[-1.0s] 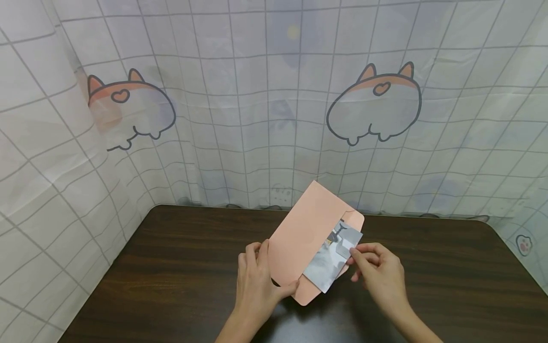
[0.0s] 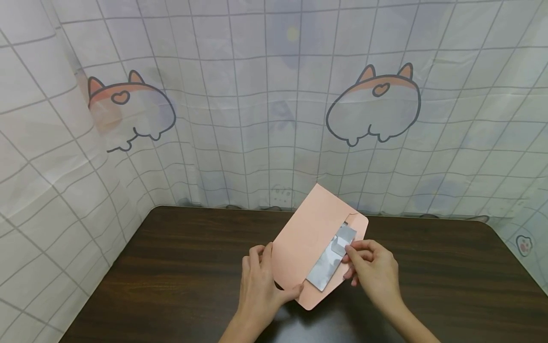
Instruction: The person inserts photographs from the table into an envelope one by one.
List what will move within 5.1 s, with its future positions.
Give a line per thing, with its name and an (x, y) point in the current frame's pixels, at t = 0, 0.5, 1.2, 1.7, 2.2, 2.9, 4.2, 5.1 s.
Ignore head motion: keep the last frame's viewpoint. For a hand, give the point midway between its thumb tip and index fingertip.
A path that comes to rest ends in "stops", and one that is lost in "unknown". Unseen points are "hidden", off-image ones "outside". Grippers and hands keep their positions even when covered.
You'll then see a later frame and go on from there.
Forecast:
pink envelope: (316, 245) (319, 245) (322, 247) (324, 247) (324, 247) (323, 245) (319, 257) (320, 280)
gray-toned photograph: (331, 257) (332, 257) (336, 254) (335, 255) (335, 254) (334, 252) (329, 263) (329, 288)
left hand: (286, 261) (288, 261) (291, 263) (292, 263) (292, 263) (293, 262) (289, 268) (292, 283)
right hand: (343, 243) (343, 241) (346, 239) (342, 238) (339, 242) (333, 247) (342, 245) (349, 249)

